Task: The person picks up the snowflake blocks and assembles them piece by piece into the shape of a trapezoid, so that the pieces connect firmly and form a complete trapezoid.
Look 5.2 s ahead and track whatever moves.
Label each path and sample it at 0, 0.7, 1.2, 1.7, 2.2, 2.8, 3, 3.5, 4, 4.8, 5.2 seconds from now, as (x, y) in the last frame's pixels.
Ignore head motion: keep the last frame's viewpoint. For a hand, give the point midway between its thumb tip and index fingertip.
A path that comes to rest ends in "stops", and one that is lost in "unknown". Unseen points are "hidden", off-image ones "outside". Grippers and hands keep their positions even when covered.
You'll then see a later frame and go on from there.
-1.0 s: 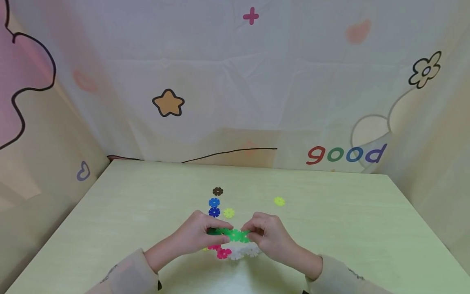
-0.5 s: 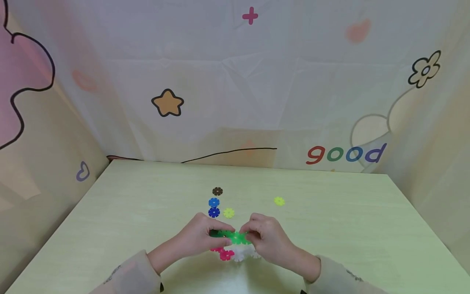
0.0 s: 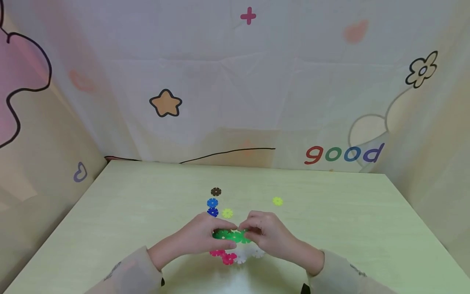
multicolored snowflake block chain: (231, 245) (227, 242) (228, 243) (228, 239) (227, 239) (228, 237) (227, 237) (228, 237) (229, 236) stops
yellow snowflake block: (278, 201) (278, 201) (278, 202) (278, 200) (281, 200) (269, 204) (263, 210) (253, 219) stops
left hand: (240, 234) (231, 228) stops
right hand: (242, 228) (273, 195) (277, 194) (276, 197) (280, 195) (268, 199) (262, 205) (253, 213) stops

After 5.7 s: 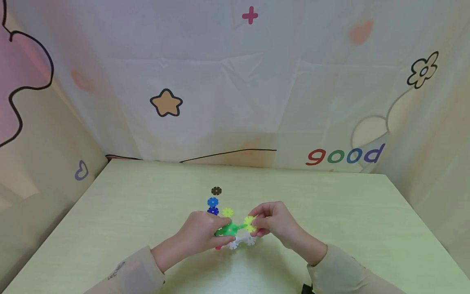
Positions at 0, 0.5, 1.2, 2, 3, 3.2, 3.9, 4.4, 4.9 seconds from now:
yellow snowflake block: (250, 224) (250, 223) (243, 227) hidden (238, 224) (239, 223) (243, 224) (244, 227) (244, 230)
dark blue snowflake block: (264, 230) (264, 230) (264, 230) (263, 228) (267, 220) (264, 221) (257, 224) (256, 227) (254, 230)
right hand: (252, 215) (252, 215) (259, 213) (262, 221) (268, 214) (265, 214) (259, 217) (258, 220) (256, 223)

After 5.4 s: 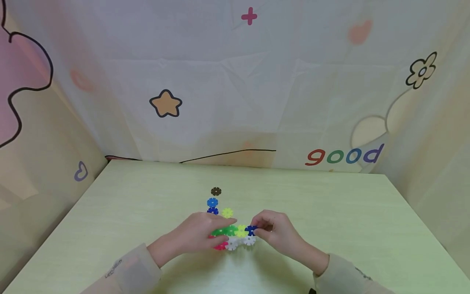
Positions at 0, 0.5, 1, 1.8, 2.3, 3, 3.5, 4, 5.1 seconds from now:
multicolored snowflake block chain: (230, 237) (229, 239) (223, 240) (184, 219) (177, 216) (177, 216) (185, 220) (201, 228) (217, 231)
yellow snowflake block: (241, 232) (239, 233) (231, 236) (193, 210) (184, 206) (184, 206) (193, 213) (210, 222) (225, 227)
dark blue snowflake block: (251, 230) (249, 233) (242, 236) (204, 207) (194, 203) (194, 204) (203, 210) (221, 220) (235, 227)
yellow snowflake block: (204, 245) (204, 245) (204, 245) (204, 245) (204, 245) (208, 246) (225, 252) (241, 231) (248, 226)
left hand: (236, 226) (242, 229) (233, 231) (197, 208) (189, 205) (189, 206) (198, 210) (213, 219) (227, 223)
right hand: (253, 224) (252, 225) (250, 228) (240, 228) (214, 234) (212, 241) (231, 243) (242, 223) (249, 218)

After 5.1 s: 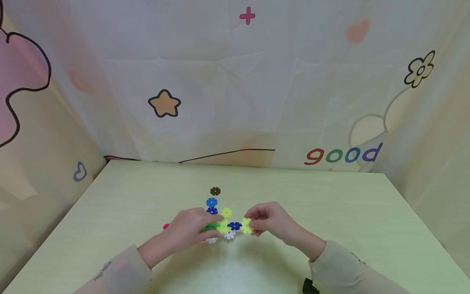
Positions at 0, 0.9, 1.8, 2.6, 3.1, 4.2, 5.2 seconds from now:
multicolored snowflake block chain: (216, 230) (222, 235) (227, 238) (188, 234) (185, 233) (189, 233) (205, 234)
yellow snowflake block: (224, 226) (229, 233) (229, 236) (192, 226) (188, 225) (192, 225) (209, 226)
dark blue snowflake block: (234, 226) (240, 232) (238, 231) (204, 223) (200, 222) (204, 221) (220, 222)
yellow snowflake block: (247, 225) (251, 233) (248, 232) (216, 224) (211, 223) (215, 222) (232, 223)
yellow snowflake block: (227, 212) (227, 212) (227, 212) (227, 212) (227, 212) (242, 213) (244, 222)
left hand: (226, 223) (230, 230) (238, 229) (207, 220) (204, 219) (207, 219) (222, 221)
right hand: (248, 217) (251, 223) (249, 221) (236, 205) (228, 206) (244, 208) (246, 217)

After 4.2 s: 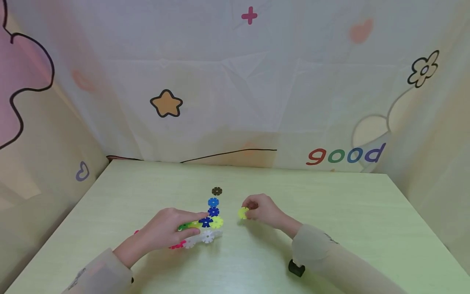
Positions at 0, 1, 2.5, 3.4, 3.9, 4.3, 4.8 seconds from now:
multicolored snowflake block chain: (190, 233) (207, 234) (214, 243) (214, 247) (215, 247) (214, 247) (196, 241)
yellow snowflake block: (194, 225) (211, 226) (215, 229) hidden hidden hidden hidden
dark blue snowflake block: (206, 221) (222, 222) (225, 226) (224, 228) (225, 229) (223, 226) (199, 219)
yellow snowflake block: (217, 222) (233, 223) (235, 226) (235, 229) (236, 230) (234, 226) (210, 215)
yellow snowflake block: (243, 213) (246, 223) (242, 223) (245, 228) (246, 228) (242, 225) (218, 212)
left hand: (209, 219) (224, 221) (235, 221) (239, 227) (240, 228) (239, 224) (216, 214)
right hand: (246, 208) (248, 217) (244, 218) (246, 219) (247, 220) (241, 214) (232, 194)

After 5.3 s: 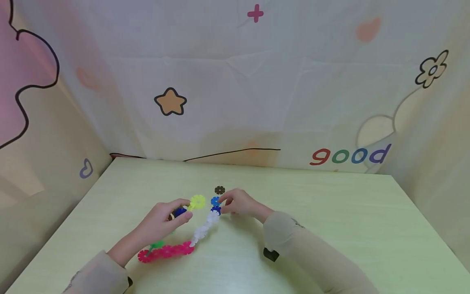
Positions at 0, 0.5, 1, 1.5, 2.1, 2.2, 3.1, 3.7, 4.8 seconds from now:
multicolored snowflake block chain: (178, 234) (173, 231) (173, 231) (187, 231) (206, 234) (209, 235) (219, 240) (225, 240) (230, 249)
dark blue snowflake block: (179, 212) (173, 209) (174, 208) (188, 206) (211, 207) (214, 208) (227, 209) (231, 213) (230, 219)
yellow snowflake block: (190, 207) (184, 202) (184, 202) (198, 199) (221, 200) (223, 201) (233, 198) (231, 197) (229, 202)
yellow snowflake block: (198, 202) (191, 197) (191, 197) (204, 195) (226, 194) (228, 194) (236, 191) (234, 189) (230, 194)
dark blue snowflake block: (216, 210) (216, 211) (226, 218) (241, 221) (245, 205) (244, 205) (241, 201) (240, 197) (236, 201)
left hand: (199, 207) (192, 203) (192, 203) (205, 200) (227, 200) (230, 199) (240, 190) stops
right hand: (222, 203) (218, 207) (228, 214) (244, 214) (249, 201) (249, 201) (246, 199) (243, 197) (239, 201)

